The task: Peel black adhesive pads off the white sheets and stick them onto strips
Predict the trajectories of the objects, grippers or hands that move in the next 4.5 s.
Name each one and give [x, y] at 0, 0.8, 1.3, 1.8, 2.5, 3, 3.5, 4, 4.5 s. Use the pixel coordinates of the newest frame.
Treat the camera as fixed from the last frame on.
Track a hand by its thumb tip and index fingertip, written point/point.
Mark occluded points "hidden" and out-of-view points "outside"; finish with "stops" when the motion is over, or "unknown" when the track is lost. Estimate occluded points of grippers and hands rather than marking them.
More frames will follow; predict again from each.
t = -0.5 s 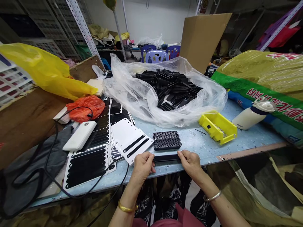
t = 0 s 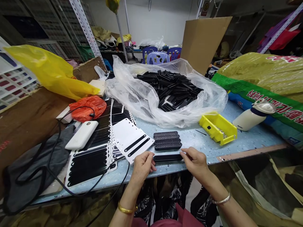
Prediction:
black plastic strip: [168, 160] [168, 160] [168, 160] [168, 160] [168, 160] [168, 160] [167, 155] stops
white backing sheet: [134, 141] [134, 141] [134, 141] [134, 141] [134, 141] [134, 141] [134, 141] [134, 141] [125, 144]
left hand: [155, 153]/[156, 157] [152, 156]/[154, 156] [157, 170]/[166, 157] [159, 168]/[167, 157] [166, 171]/[174, 157] [152, 168]/[160, 158] [147, 162]/[150, 155] [134, 159]/[136, 154] [126, 164]/[132, 159]
right hand: [182, 151]/[178, 152] [186, 153]/[181, 152] [176, 169]/[165, 154] [199, 159]/[187, 152] [182, 155]/[176, 150] [181, 154]/[174, 151] [183, 154]/[178, 152] [182, 154]/[178, 153] [145, 152]/[140, 152]

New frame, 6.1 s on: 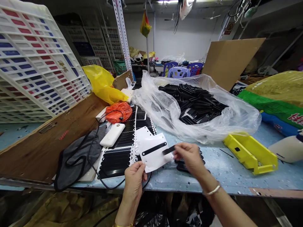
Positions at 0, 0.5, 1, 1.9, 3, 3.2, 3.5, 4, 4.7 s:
black plastic strip: [184, 168] [184, 168] [184, 168] [184, 168] [191, 172] stops
black adhesive pad: [169, 150] [203, 159] [192, 183] [192, 179] [199, 162] [197, 156] [195, 162] [187, 163] [187, 164]
left hand: [148, 162]/[148, 165] [154, 160]/[151, 161] [187, 171]/[183, 172] [191, 168]/[186, 167] [181, 171]/[176, 167] [179, 161]/[176, 157] stops
right hand: [174, 146]/[174, 148] [216, 162]/[211, 158] [223, 194]/[214, 188] [210, 184]/[205, 182] [211, 170]/[209, 167] [208, 163]/[207, 161] [207, 167]/[205, 165] [201, 165]/[197, 161] [199, 164]/[196, 163]

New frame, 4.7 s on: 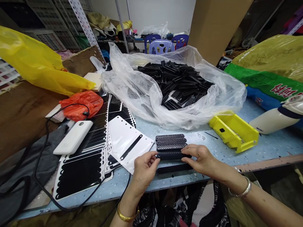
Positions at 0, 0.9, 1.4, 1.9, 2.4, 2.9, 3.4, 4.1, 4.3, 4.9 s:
left hand: [159, 159]/[160, 153] [158, 159]/[159, 154] [159, 152]/[159, 155] [161, 158]/[161, 152] [159, 153]/[161, 153] [161, 150]/[161, 155] stops
right hand: [183, 157]/[180, 156] [183, 157]/[180, 156] [183, 157]/[181, 157] [184, 158]/[181, 159] [184, 158]/[183, 161] [185, 158]/[184, 162] [185, 158]/[184, 162] [183, 160]/[182, 160] [183, 159]/[181, 158] [183, 157]/[182, 154]

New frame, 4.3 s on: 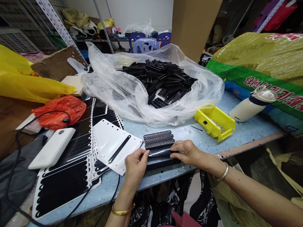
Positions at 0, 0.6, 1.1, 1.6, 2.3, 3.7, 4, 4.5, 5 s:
black adhesive pad: [160, 153] [160, 152] [161, 152] [161, 151] [163, 152] [172, 152] [174, 152] stops
black lattice-patterned strip: [160, 156] [160, 156] [160, 156] [160, 156] [162, 155] [149, 152] stops
left hand: [149, 150]/[148, 156] [148, 150]/[148, 156] [148, 150]/[148, 157] [148, 150]/[147, 157] [149, 150]/[148, 157] [170, 152]/[175, 151] [173, 154]/[176, 150] [173, 153]/[175, 154] [173, 153]/[176, 155]
right hand: [170, 155]/[168, 154] [170, 153]/[169, 151] [171, 155]/[169, 151] [172, 155]/[169, 151] [176, 156]/[175, 147] [199, 135]/[196, 135] [191, 145]/[187, 146] [182, 150]/[179, 152] [183, 151]/[182, 156]

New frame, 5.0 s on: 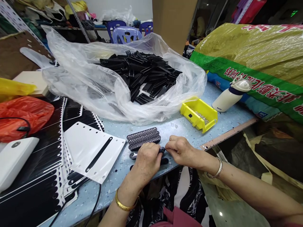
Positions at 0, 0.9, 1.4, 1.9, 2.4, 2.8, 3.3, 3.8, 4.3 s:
right hand: [169, 148]/[168, 154] [166, 149]/[166, 151] [166, 147]/[166, 149] [168, 148]/[165, 151] [168, 148]/[166, 151] [166, 150]/[167, 151] [167, 149]/[168, 152] [166, 151]/[166, 153] [178, 133]/[174, 134]

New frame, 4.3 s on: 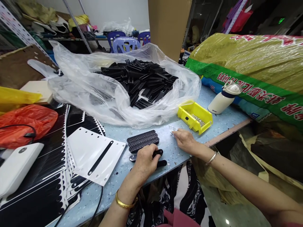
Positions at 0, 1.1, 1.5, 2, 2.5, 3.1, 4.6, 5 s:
black adhesive pad: [158, 153] [154, 153] [147, 155] [146, 154] [144, 157] [146, 154] stops
black lattice-patterned strip: [134, 158] [153, 156] [147, 158] [146, 157] [144, 160] [146, 157] stops
left hand: [157, 154]/[159, 152] [149, 158]/[153, 150] [138, 161]/[136, 154] [134, 156]/[135, 154] [134, 156]/[136, 157] stops
right hand: [176, 135]/[172, 136] [160, 153]/[162, 153] [160, 152]/[162, 153] [157, 152]/[162, 152] [153, 152]/[158, 154] [157, 148]/[161, 149] stops

